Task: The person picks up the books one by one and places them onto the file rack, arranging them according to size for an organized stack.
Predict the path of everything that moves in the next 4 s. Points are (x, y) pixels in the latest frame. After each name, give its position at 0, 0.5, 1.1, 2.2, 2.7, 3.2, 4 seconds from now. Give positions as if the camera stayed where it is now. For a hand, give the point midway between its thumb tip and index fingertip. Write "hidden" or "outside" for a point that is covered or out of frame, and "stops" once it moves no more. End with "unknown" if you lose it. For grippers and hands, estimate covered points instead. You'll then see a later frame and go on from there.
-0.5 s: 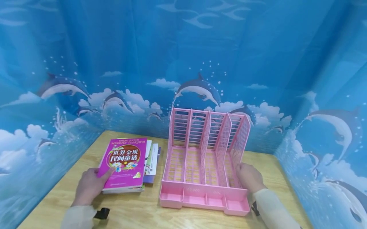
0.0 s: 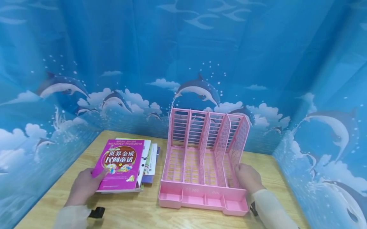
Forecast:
purple paperback book: (119, 164) (114, 151) (124, 142) (123, 145) (164, 142) (178, 144) (179, 149)
left hand: (100, 169) (90, 157) (121, 153) (128, 154) (165, 153) (175, 156) (177, 162)

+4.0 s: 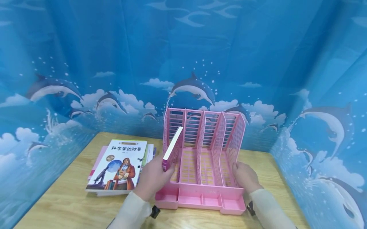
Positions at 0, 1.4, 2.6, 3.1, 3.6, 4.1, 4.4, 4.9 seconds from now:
purple paperback book: (174, 149) (165, 147) stops
left hand: (172, 162) (163, 152) (160, 174) (160, 176) (117, 162) (106, 164) stops

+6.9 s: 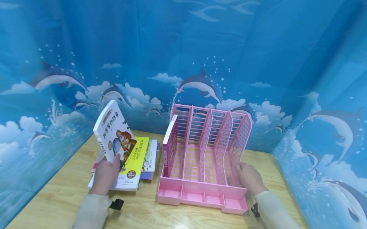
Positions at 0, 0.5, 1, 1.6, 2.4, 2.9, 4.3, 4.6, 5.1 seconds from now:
white book with scientist illustration: (116, 135) (116, 134) (117, 134) (102, 142) (167, 134) (182, 140) (185, 136) (186, 139) (177, 139)
left hand: (116, 156) (117, 155) (116, 154) (118, 150) (168, 151) (177, 156) (183, 145) (187, 144) (175, 142)

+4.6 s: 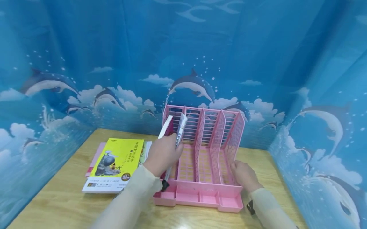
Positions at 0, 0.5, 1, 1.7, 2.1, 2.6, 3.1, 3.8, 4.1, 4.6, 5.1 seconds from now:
white book with scientist illustration: (178, 139) (170, 139) (163, 147) (163, 145) (163, 144) (166, 146) stops
left hand: (179, 145) (167, 142) (162, 160) (156, 158) (162, 155) (163, 163) (157, 157) (157, 158) (158, 158) (130, 159) (104, 167)

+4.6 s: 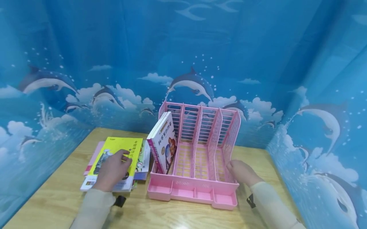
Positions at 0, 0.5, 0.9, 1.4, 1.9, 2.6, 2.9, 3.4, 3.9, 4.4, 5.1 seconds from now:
yellow paperback book: (115, 163) (118, 163) (117, 163) (117, 163) (116, 165) (116, 137) (119, 143) (120, 143) (122, 145) (113, 145) (143, 125)
left hand: (128, 158) (103, 166) (103, 167) (103, 167) (103, 168) (102, 146) (113, 146) (120, 148) (123, 152) (112, 153) (142, 133)

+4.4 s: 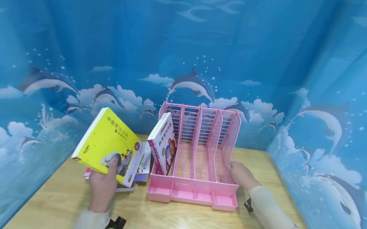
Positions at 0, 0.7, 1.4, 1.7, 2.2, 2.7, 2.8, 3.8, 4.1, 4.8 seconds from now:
yellow paperback book: (113, 146) (143, 125) (178, 141) (187, 149) (171, 139) (169, 143) (172, 143) (167, 139) stops
left hand: (112, 154) (143, 134) (174, 150) (183, 159) (171, 149) (171, 154) (171, 154) (161, 154) (155, 157) (154, 159)

